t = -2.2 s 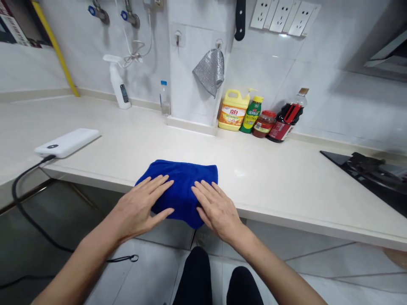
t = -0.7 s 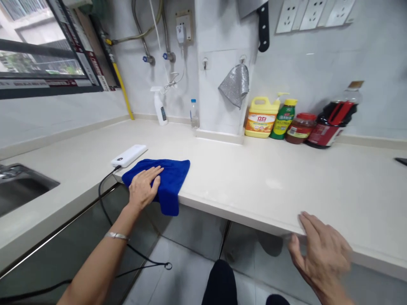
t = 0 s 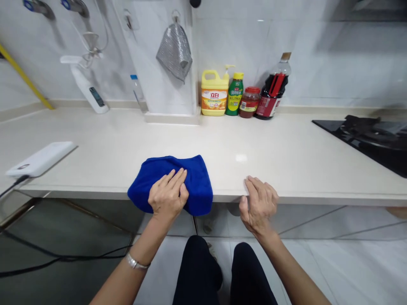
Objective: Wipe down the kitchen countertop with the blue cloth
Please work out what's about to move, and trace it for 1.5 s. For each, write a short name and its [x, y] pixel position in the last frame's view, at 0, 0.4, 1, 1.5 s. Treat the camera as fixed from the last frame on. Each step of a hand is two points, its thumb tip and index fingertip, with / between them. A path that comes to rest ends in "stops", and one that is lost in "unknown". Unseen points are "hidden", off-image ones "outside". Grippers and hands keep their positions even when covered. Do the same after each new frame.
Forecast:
blue cloth: [173, 181] [215, 181] [203, 181] [224, 178]
left hand: [182, 185]/[188, 170] [236, 185]/[237, 171] [217, 196]/[219, 170] [249, 196]/[250, 169]
right hand: [244, 196]/[245, 180] [250, 197]/[248, 179] [270, 201]/[263, 183] [315, 241]/[315, 225]

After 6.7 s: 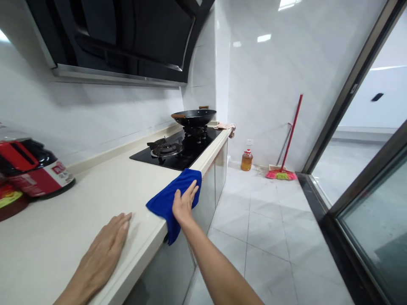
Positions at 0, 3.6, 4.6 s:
blue cloth: [176, 197] outside outside
right hand: [178, 193]/[195, 184] outside/[89, 297] outside

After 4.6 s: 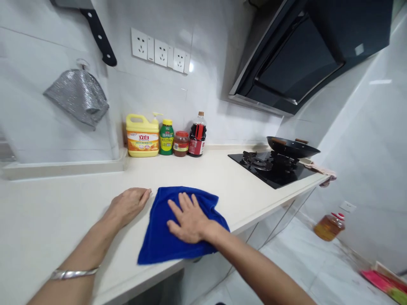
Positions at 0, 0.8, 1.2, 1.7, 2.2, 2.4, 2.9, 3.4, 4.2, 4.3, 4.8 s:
blue cloth: [180, 223] [218, 183] [185, 176] [158, 190] [182, 228] [202, 224] [211, 227] [153, 257] [73, 293] [71, 299] [104, 286]
left hand: [151, 191]/[149, 197] [134, 192]/[133, 196] [137, 195]/[137, 200] [134, 186]/[131, 193] [126, 189]/[125, 197] [126, 190]/[125, 197] [130, 191]/[127, 196] [131, 199]/[132, 205] [68, 229]/[71, 231] [68, 229]/[71, 231] [71, 226]/[72, 232]
right hand: [167, 225]/[171, 201] [204, 177]/[212, 172] [171, 172]/[179, 166] [142, 196]/[139, 184] [176, 240]/[163, 217] [199, 244]/[184, 222] [209, 255]/[196, 235] outside/[126, 269] outside outside/[61, 294] [158, 281]/[149, 254]

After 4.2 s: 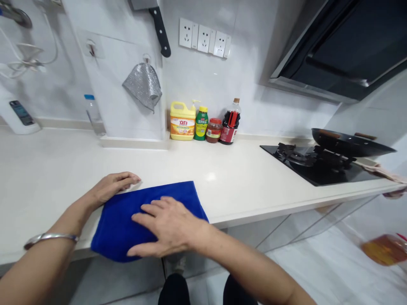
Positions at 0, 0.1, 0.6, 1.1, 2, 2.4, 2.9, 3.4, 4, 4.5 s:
blue cloth: [149, 218] [149, 220] [166, 219] [180, 216] [246, 206] [204, 214] [156, 222] [213, 211] [255, 205] [251, 207]
right hand: [131, 265]/[133, 219] [151, 258]/[144, 216] [201, 226]/[193, 208] [155, 244]/[150, 215] [230, 225]/[222, 200] [179, 240]/[178, 207] [118, 254]/[128, 213] [195, 239]/[192, 204] [243, 227]/[239, 203] [239, 228]/[236, 207]

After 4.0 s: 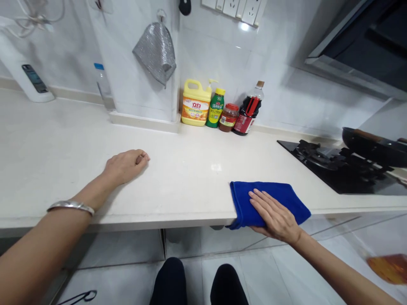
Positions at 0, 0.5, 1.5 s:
blue cloth: [267, 204] [262, 206] [190, 210]
right hand: [249, 225]/[249, 200] [244, 225]/[245, 203] [172, 222]/[164, 207]

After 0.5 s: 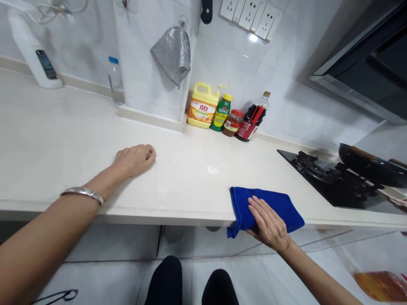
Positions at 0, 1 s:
blue cloth: [264, 211] [195, 208]
right hand: [245, 228]/[247, 206] [176, 219]/[170, 203]

